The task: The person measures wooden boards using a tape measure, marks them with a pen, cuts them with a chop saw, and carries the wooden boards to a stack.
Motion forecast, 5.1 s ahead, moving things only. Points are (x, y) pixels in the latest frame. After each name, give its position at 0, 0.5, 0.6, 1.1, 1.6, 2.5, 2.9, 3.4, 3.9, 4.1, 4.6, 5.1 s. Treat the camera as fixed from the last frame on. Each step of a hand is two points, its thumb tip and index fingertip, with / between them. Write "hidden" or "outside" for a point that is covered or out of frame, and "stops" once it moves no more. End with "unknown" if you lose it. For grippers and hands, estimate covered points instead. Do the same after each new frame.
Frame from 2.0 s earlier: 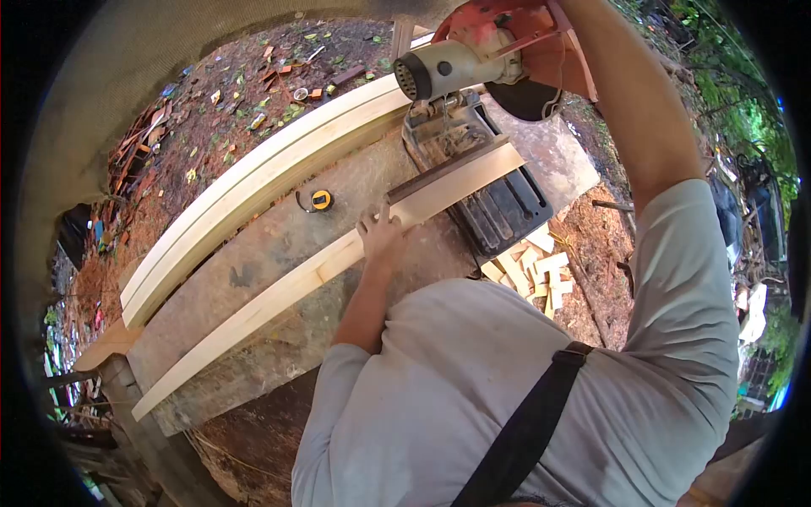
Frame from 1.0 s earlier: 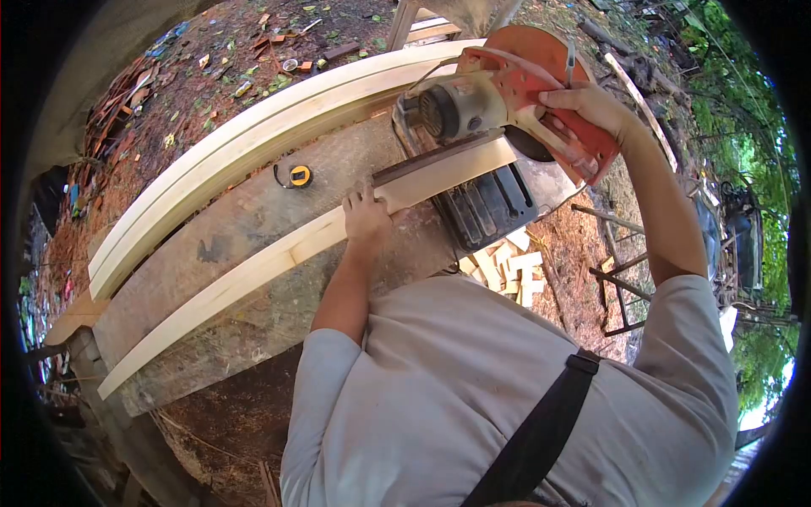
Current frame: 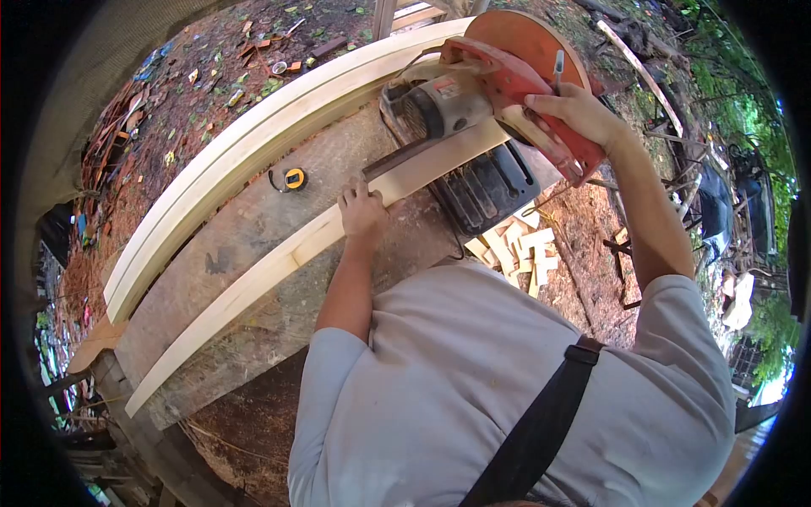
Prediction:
long pale wooden board: (307, 243) (302, 247) (304, 243) (297, 241) (276, 257) (273, 268) (293, 280) (303, 281) (341, 257) (343, 260) (324, 296) (334, 355)
red chop saw: (513, 86) (514, 85) (511, 72) (518, 56) (510, 45) (508, 43) (508, 39) (514, 44) (510, 40) (508, 43) (514, 50) (514, 50)
silver pen: (559, 66) (551, 71) (542, 59) (503, 16) (537, 4) outside outside outside (572, 29) (591, 56) (459, 248) hidden
left hand: (399, 202)/(373, 195) (392, 204)/(371, 197) (387, 203)/(368, 194) (363, 198)/(364, 192) (380, 200)/(367, 187) (378, 220)/(371, 206) (389, 223)/(382, 219) (397, 225)/(392, 223) (401, 227)/(396, 232) (403, 233)/(399, 239) (376, 257)/(370, 251) (257, 334)/(246, 338)
right hand: (529, 100)/(530, 109) (532, 111)/(531, 108) (538, 88)/(538, 76) (529, 31)/(518, 16) outside outside outside outside outside (576, 16)/(582, 11) (443, 244)/(439, 221) (509, 297)/(511, 279)

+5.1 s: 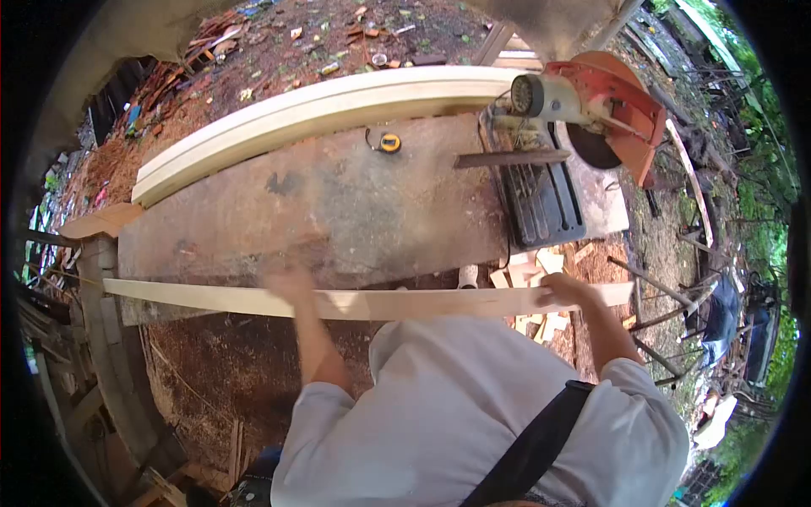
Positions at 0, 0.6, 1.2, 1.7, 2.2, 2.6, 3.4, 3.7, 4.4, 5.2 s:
long pale wooden board: (367, 304) (403, 320) (252, 369) (387, 281) (387, 239) (388, 212) (545, 295) (446, 276) (399, 241) (434, 223)
yellow and black tape measure: (389, 143) (389, 143) (389, 143) (389, 143) (389, 143) (389, 143) (389, 143) (389, 143) (389, 143) (409, 174)
silver pen: hidden hidden hidden hidden hidden hidden hidden (568, 286) (543, 267) (510, 242)
left hand: (298, 257)/(283, 259) (207, 298)/(207, 312) (91, 340)/(87, 344) unknown
right hand: (539, 306)/(543, 293) (565, 310)/(565, 295) (564, 297)/(564, 298) (584, 295)/(582, 296) unknown

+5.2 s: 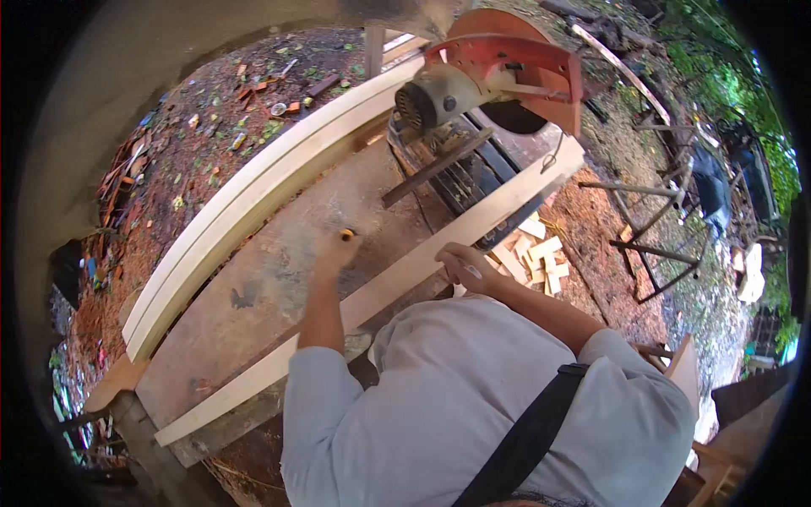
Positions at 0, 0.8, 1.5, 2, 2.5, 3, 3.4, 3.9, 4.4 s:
long pale wooden board: (387, 286) (343, 299) (343, 299) (343, 299) (343, 299) (343, 299) (343, 299) (386, 285) (388, 279)
yellow and black tape measure: (346, 234) (415, 290) (457, 276) (497, 286) (355, 330) (357, 337) (388, 325) (502, 237) (555, 198)
silver pen: (466, 266) (436, 289) hidden hidden (345, 335) (342, 341) (368, 332) (495, 241) (547, 198)
left hand: (356, 240)/(347, 244) (420, 298)/(418, 291) (367, 308)/(372, 305) (224, 415)/(230, 414) (270, 416)/(281, 415) (374, 404)/(380, 403) (279, 427)/(288, 428) (384, 256)/(377, 260) (424, 247)/(406, 263)
right hand: (439, 261)/(436, 266) (437, 302)/(417, 280) (467, 268)/(471, 266) (526, 241)/(524, 239) (346, 331)/(355, 329) (344, 339)/(350, 337) (381, 335)/(387, 325) (499, 245)/(497, 234) (551, 204)/(552, 194)

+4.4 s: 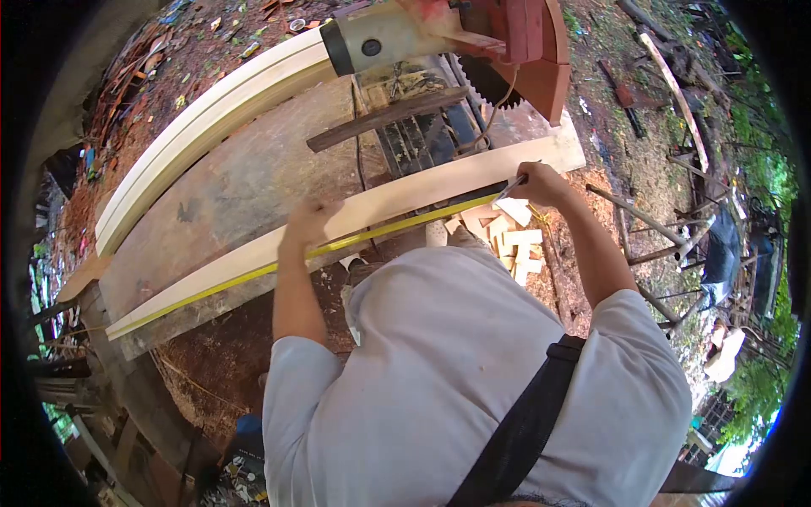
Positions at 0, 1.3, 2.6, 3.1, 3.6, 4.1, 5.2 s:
long pale wooden board: (340, 219) (314, 232) stops
yellow and black tape measure: (520, 190) (533, 165) hidden (464, 202) (500, 194) (550, 168) (537, 165)
silver pen: (512, 186) (519, 169) (450, 204) (462, 196) (505, 205) (552, 142) (480, 196)
left hand: (341, 203)/(324, 215) (353, 237)/(349, 227) (392, 238)/(384, 243) (394, 238)/(384, 239) (391, 240)/(383, 232) (391, 243)/(381, 233) (399, 240)/(389, 233)
right hand: (513, 195)/(521, 184) (525, 170)/(531, 160) (420, 204)/(415, 196) (463, 217)/(458, 207) (494, 196)/(498, 186) (530, 159)/(536, 162) (453, 200)/(447, 194)

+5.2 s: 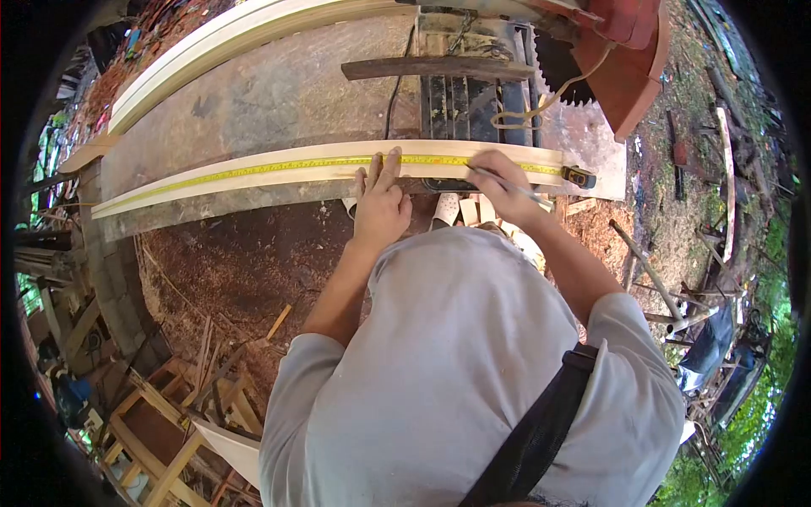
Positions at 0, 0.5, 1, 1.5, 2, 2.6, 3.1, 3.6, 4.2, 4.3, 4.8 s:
yellow and black tape measure: (579, 177) (579, 177) (579, 177) (579, 177) (579, 177) (579, 177) (572, 170) (570, 170) (510, 201) (488, 201) (365, 175)
silver pen: (507, 184) (455, 124) (452, 122) (452, 124) (451, 122) (452, 121) (557, 170) (562, 169) (511, 205) (481, 202) (328, 181)
right hand: (477, 176)/(472, 168) (424, 149)/(426, 148) (422, 148)/(426, 148) (422, 148)/(425, 147) (421, 148)/(423, 148) (420, 149)/(423, 149) (558, 167)/(569, 160) (562, 179)/(562, 168) (501, 206)/(502, 203) (473, 205)/(476, 206) (327, 177)/(340, 171)

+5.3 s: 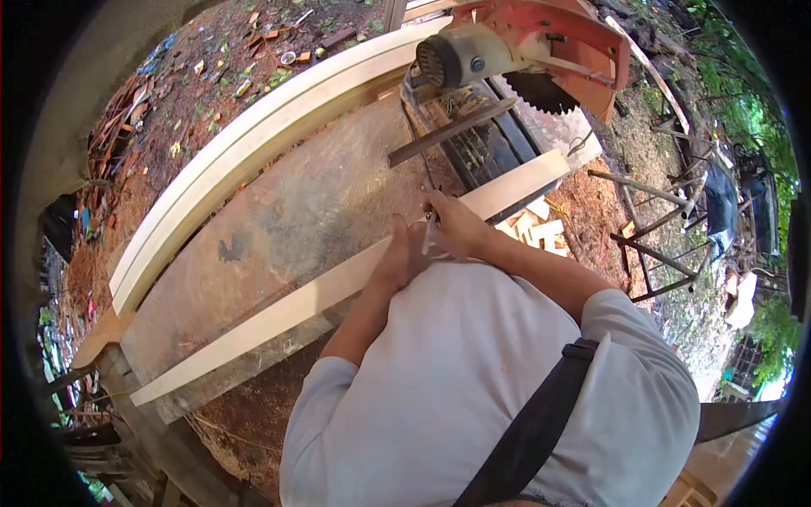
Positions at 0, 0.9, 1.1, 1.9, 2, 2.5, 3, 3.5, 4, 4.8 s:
long pale wooden board: (355, 273) (390, 248) (385, 243) (360, 222) (362, 222) (359, 215) (345, 215) stops
red chop saw: (539, 48) (539, 48) (539, 48) (539, 48) (539, 48) (539, 48) (535, 50) (541, 84) (542, 77) (539, 83)
yellow and black tape measure: (430, 210) (335, 152) stops
silver pen: (428, 236) hidden hidden hidden hidden hidden hidden (574, 51) stops
left hand: (413, 216)/(443, 220) (325, 245)/(311, 254) (333, 254)/(312, 272) (345, 204)/(322, 228) (344, 203)/(322, 228) (370, 199)/(347, 206) (426, 190)/(400, 180) stops
right hand: (422, 226)/(428, 208) (568, 151)/(567, 154) (578, 131)/(578, 131) (555, 113)/(551, 115) (556, 113)/(552, 115) (603, 96)/(597, 98) (539, 6)/(537, 5) (562, 89)/(558, 97) (563, 71)/(561, 83) (560, 82)/(555, 89)

